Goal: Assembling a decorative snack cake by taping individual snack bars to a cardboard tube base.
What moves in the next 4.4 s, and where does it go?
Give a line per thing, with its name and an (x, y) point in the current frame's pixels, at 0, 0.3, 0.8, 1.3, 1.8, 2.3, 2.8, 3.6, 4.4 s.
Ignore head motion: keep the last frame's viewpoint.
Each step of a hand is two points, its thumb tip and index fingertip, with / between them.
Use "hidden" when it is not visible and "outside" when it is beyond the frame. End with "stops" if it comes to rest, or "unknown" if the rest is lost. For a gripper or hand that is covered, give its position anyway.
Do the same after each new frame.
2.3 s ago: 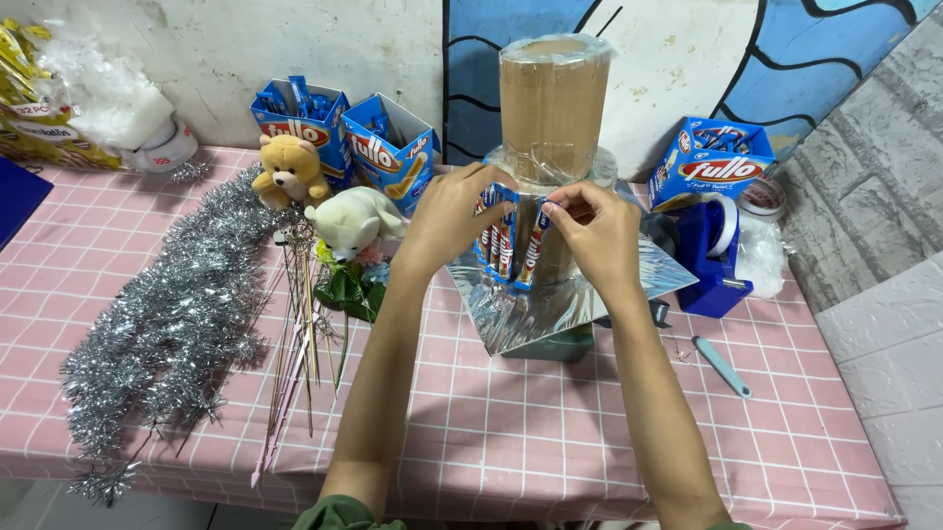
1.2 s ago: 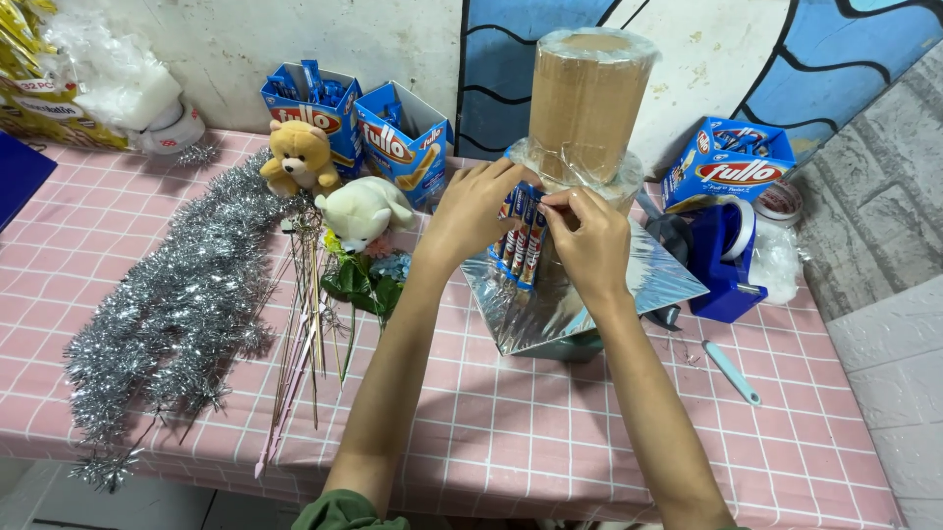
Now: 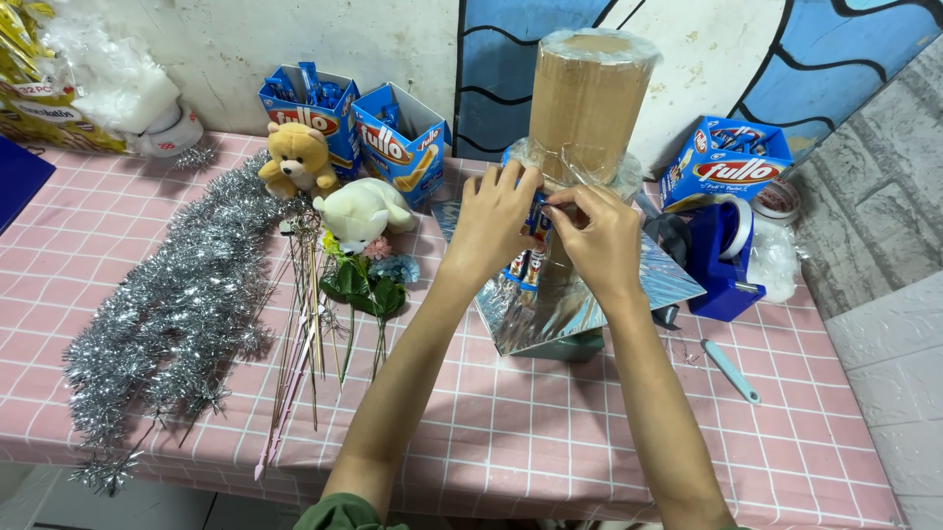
right hand: (550, 208)/(549, 202) (547, 205)/(547, 199) (544, 207)/(543, 203) (544, 200)/(553, 191) (552, 194)/(555, 189) (747, 206)/(741, 214) (758, 272)/(752, 279) (753, 281)/(749, 299) (748, 317)/(751, 319)

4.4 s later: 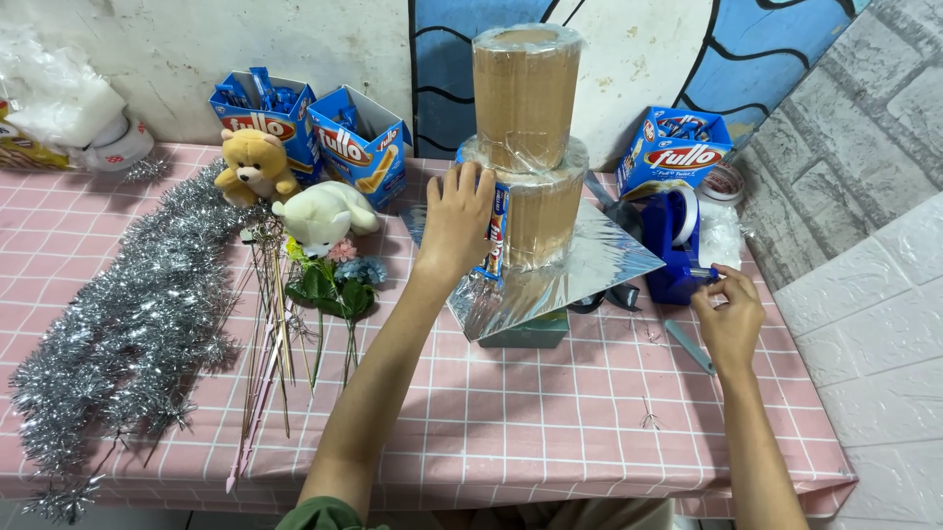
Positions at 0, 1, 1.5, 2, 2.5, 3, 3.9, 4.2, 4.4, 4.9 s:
piece of clear tape: (703, 275) (576, 154) (555, 160) (510, 192) (503, 198) (510, 187) (504, 186) stops
right hand: (702, 294)/(705, 295) (560, 154)/(601, 110) (551, 167)/(564, 165) (511, 215)/(519, 209) (505, 219)/(508, 211) (515, 190)/(524, 184) (499, 187)/(509, 185) (498, 189)/(508, 187) (502, 184)/(509, 185) (503, 182)/(508, 180)

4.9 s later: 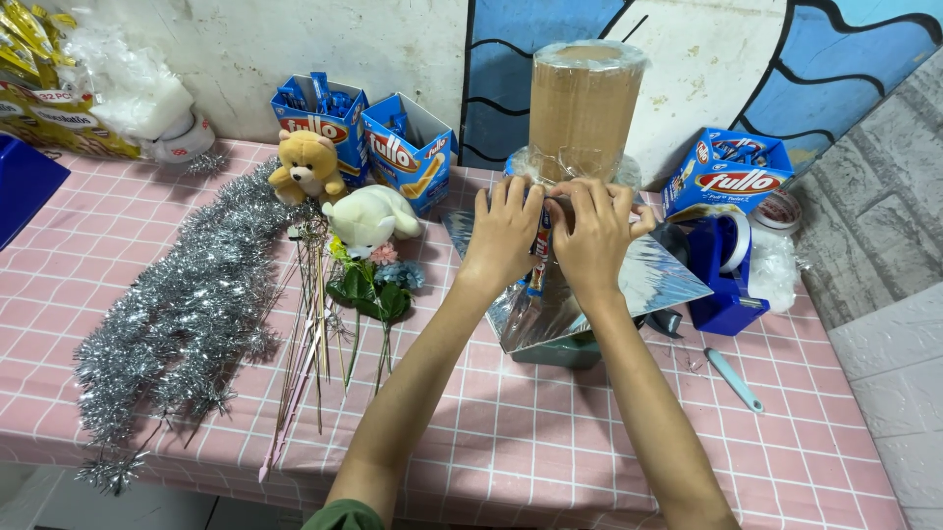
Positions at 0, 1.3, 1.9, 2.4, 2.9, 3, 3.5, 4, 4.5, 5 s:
piece of clear tape: hidden hidden hidden hidden hidden hidden (748, 298) (754, 307) (758, 309) (757, 319)
right hand: (550, 198)/(556, 196) (550, 205)/(561, 199) (554, 213)/(562, 186) (805, 261)/(790, 249) (742, 286)/(743, 283) (751, 283)/(752, 284) (756, 292)/(748, 297) (765, 315)/(760, 319) (769, 322)/(763, 327) (718, 318)/(801, 307)

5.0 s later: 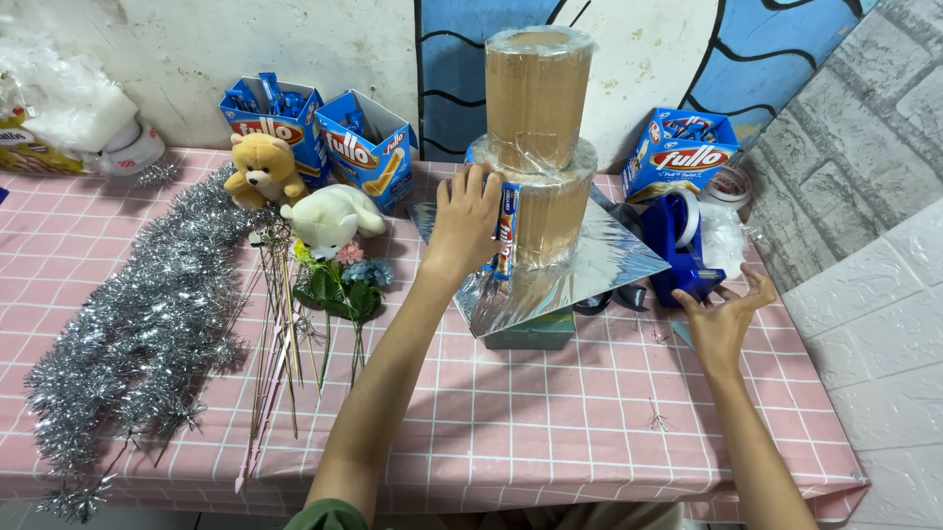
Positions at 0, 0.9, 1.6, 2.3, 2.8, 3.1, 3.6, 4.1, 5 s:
piece of clear tape: (713, 289) (520, 268) (508, 257) (512, 264) (511, 264) hidden hidden hidden hidden
right hand: (678, 291)/(751, 274) (517, 284)/(515, 241) (504, 276)/(519, 249) (517, 273)/(528, 253) (512, 271)/(525, 253) (519, 268)/(531, 262) (517, 266)/(532, 265) (518, 270)/(528, 264) (519, 268)/(534, 253)

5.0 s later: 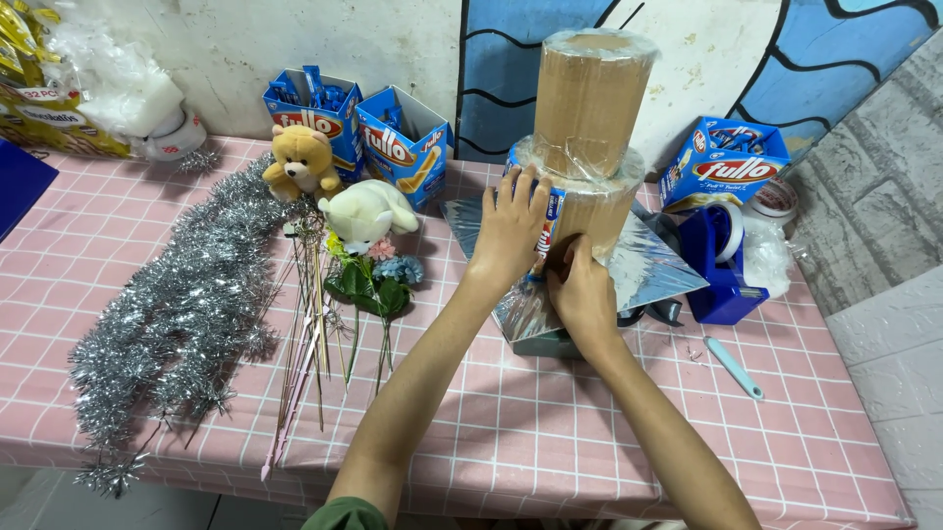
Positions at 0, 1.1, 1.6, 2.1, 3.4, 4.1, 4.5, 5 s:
blue Fullo snack bar: hidden hidden hidden hidden hidden hidden (388, 86) (457, 128)
left hand: (537, 261)/(546, 182) (529, 251)/(540, 179) (526, 233)/(541, 177) (535, 229)/(542, 174) (540, 210)/(543, 173) (388, 97)/(384, 102) (392, 84)/(384, 98) (485, 108)/(469, 127)
right hand: (553, 273)/(570, 259) (567, 264)/(577, 262) (679, 267)/(644, 268) (644, 304)/(611, 273) (562, 202)/(553, 187) (560, 201)/(553, 182) (560, 203)/(555, 185) (594, 179)/(591, 175)

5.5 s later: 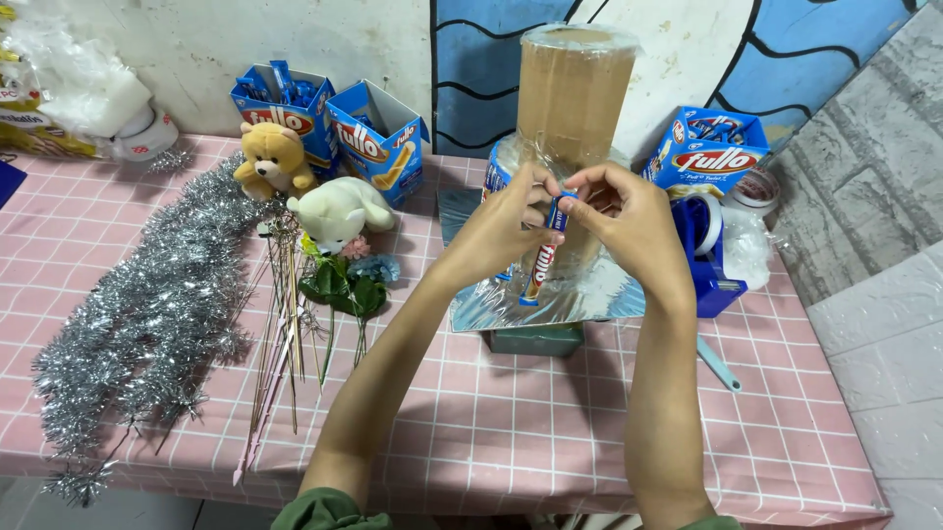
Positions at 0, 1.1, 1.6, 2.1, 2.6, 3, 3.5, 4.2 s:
blue Fullo snack bar: (548, 250) (528, 245) (526, 243) stops
left hand: (564, 242)/(558, 192) (509, 214)/(513, 160) (501, 229)/(520, 175) (515, 246)/(521, 177) (516, 266)/(520, 172) (516, 262)/(522, 173) (526, 262)/(521, 176) (526, 260)/(519, 176)
right hand: (563, 199)/(569, 185) (541, 200)/(544, 200) (536, 203)/(543, 199) (534, 201)/(548, 197) (533, 200)/(549, 198) (532, 199)/(552, 197) (707, 198)/(707, 218) (727, 269)/(723, 274)

